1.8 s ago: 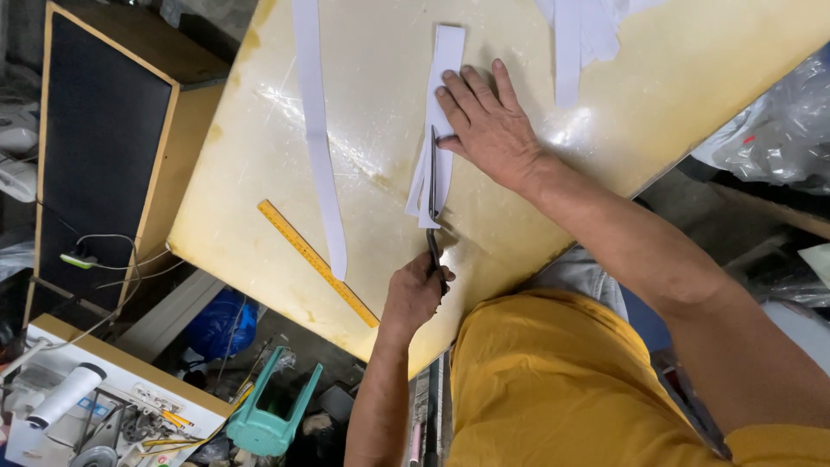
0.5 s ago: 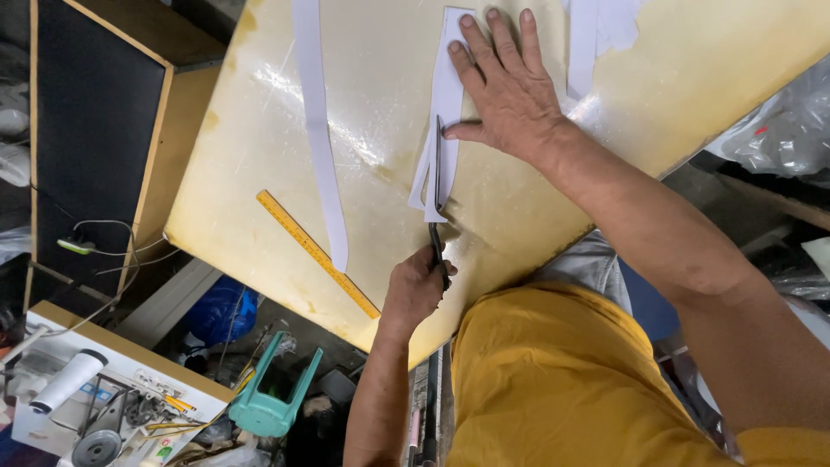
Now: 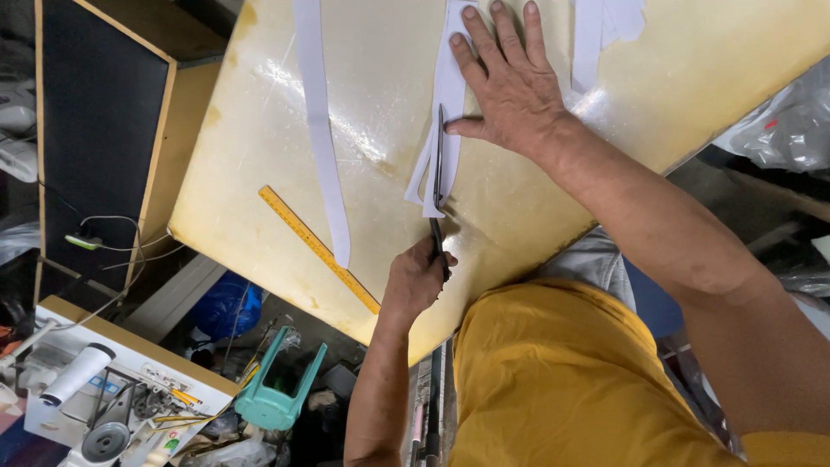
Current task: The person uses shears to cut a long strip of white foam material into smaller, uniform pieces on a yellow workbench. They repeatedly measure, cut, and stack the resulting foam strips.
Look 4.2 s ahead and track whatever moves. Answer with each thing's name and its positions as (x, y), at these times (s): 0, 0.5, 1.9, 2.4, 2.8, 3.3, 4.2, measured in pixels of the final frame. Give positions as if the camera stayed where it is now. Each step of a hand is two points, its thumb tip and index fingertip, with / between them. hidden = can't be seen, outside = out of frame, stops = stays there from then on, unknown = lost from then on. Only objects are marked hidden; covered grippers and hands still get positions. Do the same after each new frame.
metal shears with black handles: (437, 198) (438, 196) (434, 186) (433, 180) (434, 178) (434, 168) (434, 163)
left hand: (437, 259)/(456, 234) (436, 257)/(457, 233) (432, 252)/(453, 228) (433, 245)/(453, 225) (432, 245)/(447, 244) (433, 236)/(449, 232) (435, 230)/(454, 207)
right hand: (446, 134)/(455, 36) (446, 133)/(454, 37) (457, 80)/(455, 40) (454, 84)/(455, 40) stops

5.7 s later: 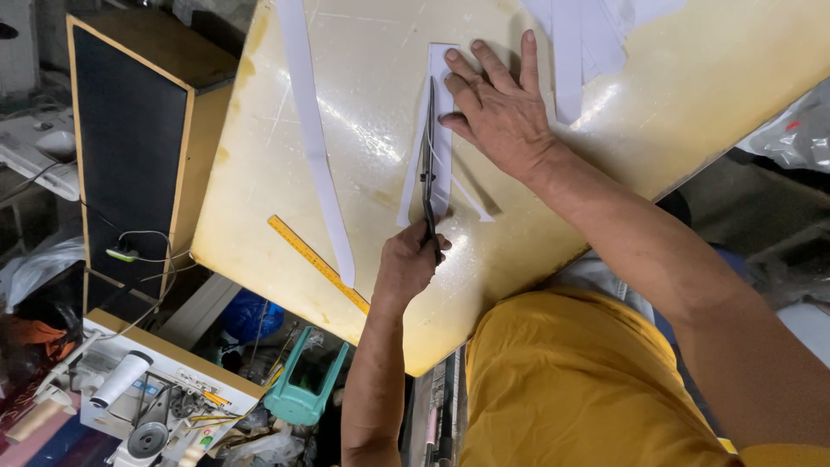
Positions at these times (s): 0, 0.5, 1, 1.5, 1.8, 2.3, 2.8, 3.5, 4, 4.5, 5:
metal shears with black handles: (427, 174) (428, 163) (429, 155) (429, 153) (430, 148) (429, 139) (407, 274) (377, 256) (384, 268) stops
trimmed white strip: (441, 132) (442, 131) (442, 129) (442, 130) (442, 130) (440, 130) (440, 140) (443, 143) (443, 143) (489, 205) (543, 276)
thin white offcut: (460, 185) (460, 185) (460, 185) (460, 185) (460, 185) (460, 185) (460, 185) (482, 246) hidden hidden hidden
thin white offcut: (412, 171) (412, 171) (412, 171) (412, 171) (412, 171) (412, 171) (412, 171) (412, 171) (490, 340) hidden hidden
left hand: (429, 244)/(449, 218) (430, 231)/(446, 212) (434, 224)/(447, 202) (437, 222)/(449, 201) (437, 216)/(447, 196) (432, 209)/(443, 193) (426, 329)/(431, 327) (420, 303)/(398, 291) (505, 361)/(503, 357) (466, 378)/(450, 365) (519, 275)/(522, 260)
right hand: (442, 119)/(451, 78) (443, 119)/(450, 75) (443, 119)/(450, 75) (443, 120)/(448, 74) (443, 119)/(447, 73) (449, 116)/(448, 74) (433, 112)/(452, 69) (485, 292)/(491, 291) (510, 238)/(485, 228) unknown

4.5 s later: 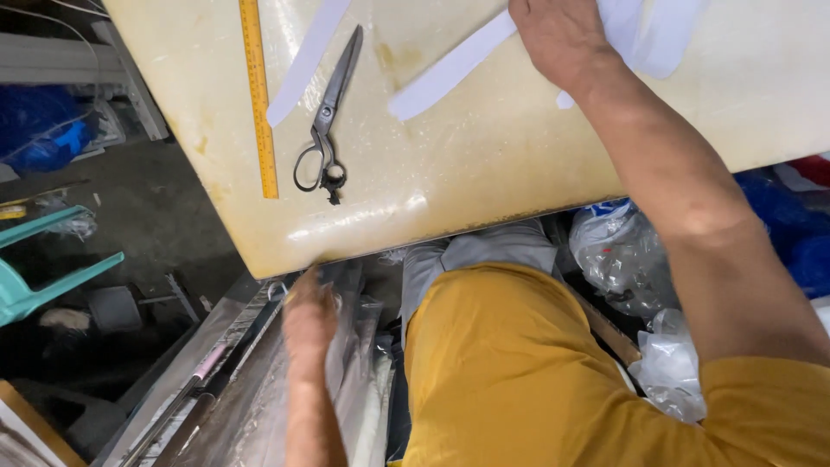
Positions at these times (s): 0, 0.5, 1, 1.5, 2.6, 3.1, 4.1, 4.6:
trimmed white strip: (490, 108) (503, 182) (510, 174) (483, 185) (510, 209) (503, 210) (503, 209) (463, 117)
left hand: (329, 284)/(316, 267) (479, 178)/(485, 169) (439, 181)/(438, 174) (388, 210)/(382, 210) (374, 243)/(369, 243) (370, 239)/(363, 239) (369, 241)/(363, 240) (304, 227)/(310, 226)

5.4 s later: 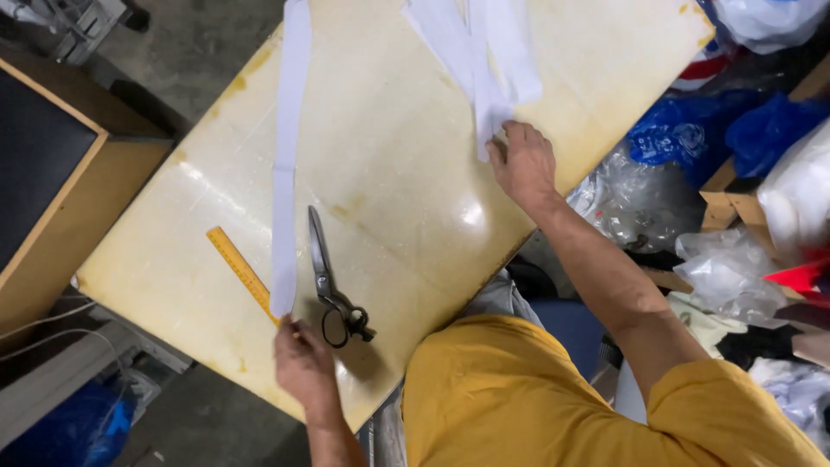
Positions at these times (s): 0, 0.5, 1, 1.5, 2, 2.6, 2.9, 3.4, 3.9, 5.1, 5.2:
yellow ruler: (249, 278) (249, 278) (249, 278) (249, 278) (249, 278) (249, 278) (249, 278) (249, 278) (249, 278) (252, 284) (280, 269)
trimmed white strip: (481, 58) (473, 67) (471, 31) (450, 41) (449, 52) (477, 91) (469, 83) hidden hidden hidden hidden
long white strip with rounded ends: (284, 166) (284, 166) (284, 166) (284, 166) (284, 166) (284, 166) (278, 186) (359, 96) (500, 73) hidden hidden
bunch of wide white strips: (516, 49) (517, 42) (539, 40) (558, 42) (575, 33) (522, 45) (496, 37) (544, 3) outside (556, 37) (566, 29)
bunch of narrow white strips: (454, 49) (454, 49) (451, 42) (422, 46) (437, 48) (466, 76) (457, 74) (505, 21) outside (518, 54) (520, 41)
left hand: (296, 325)/(289, 317) (478, 210)/(469, 185) (501, 139)/(484, 112) (442, 123)/(422, 109) (457, 131)/(443, 127) (330, 176)/(302, 159) (291, 202)/(271, 201) (373, 125)/(372, 126) (520, 76)/(502, 81) (322, 299)/(266, 308) (351, 290)/(302, 292)
right hand: (491, 146)/(505, 126) (511, 97)/(548, 68) (552, 117)/(574, 85) (557, 115)/(581, 88) (560, 104)/(565, 100) (506, 117)/(525, 96) (479, 130)/(514, 77) (527, 75)/(559, 30) (577, 70)/(597, 44) (517, 111)/(555, 47) (532, 88)/(563, 44)

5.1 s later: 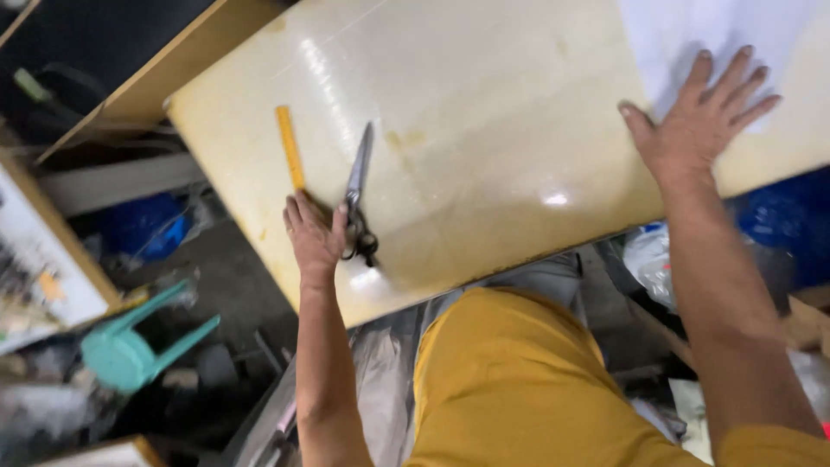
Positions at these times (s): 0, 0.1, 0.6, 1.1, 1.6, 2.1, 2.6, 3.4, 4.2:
metal shears with black handles: (354, 197) (355, 193) (431, 143) (583, 65) (658, 40) stops
yellow ruler: (294, 166) (322, 164) (405, 127) (554, 32) (633, 14) (638, 23) stops
long white strip with rounded ends: hidden hidden (686, 6) (698, 12) (727, 2) stops
bunch of wide white strips: (707, 32) (728, 30) outside outside outside stops
bunch of narrow white strips: (655, 39) (668, 26) outside outside outside stops
left hand: (343, 208)/(296, 192) (370, 212)/(329, 193) (446, 169)/(431, 149) (616, 76)/(588, 52) (717, 68)/(700, 41) unknown
right hand: (622, 108)/(710, 50) (657, 90)/(727, 50) (694, 49)/(746, 9) (701, 55)/(759, 6) (714, 50)/outside (751, 51)/(809, 7) outside outside outside

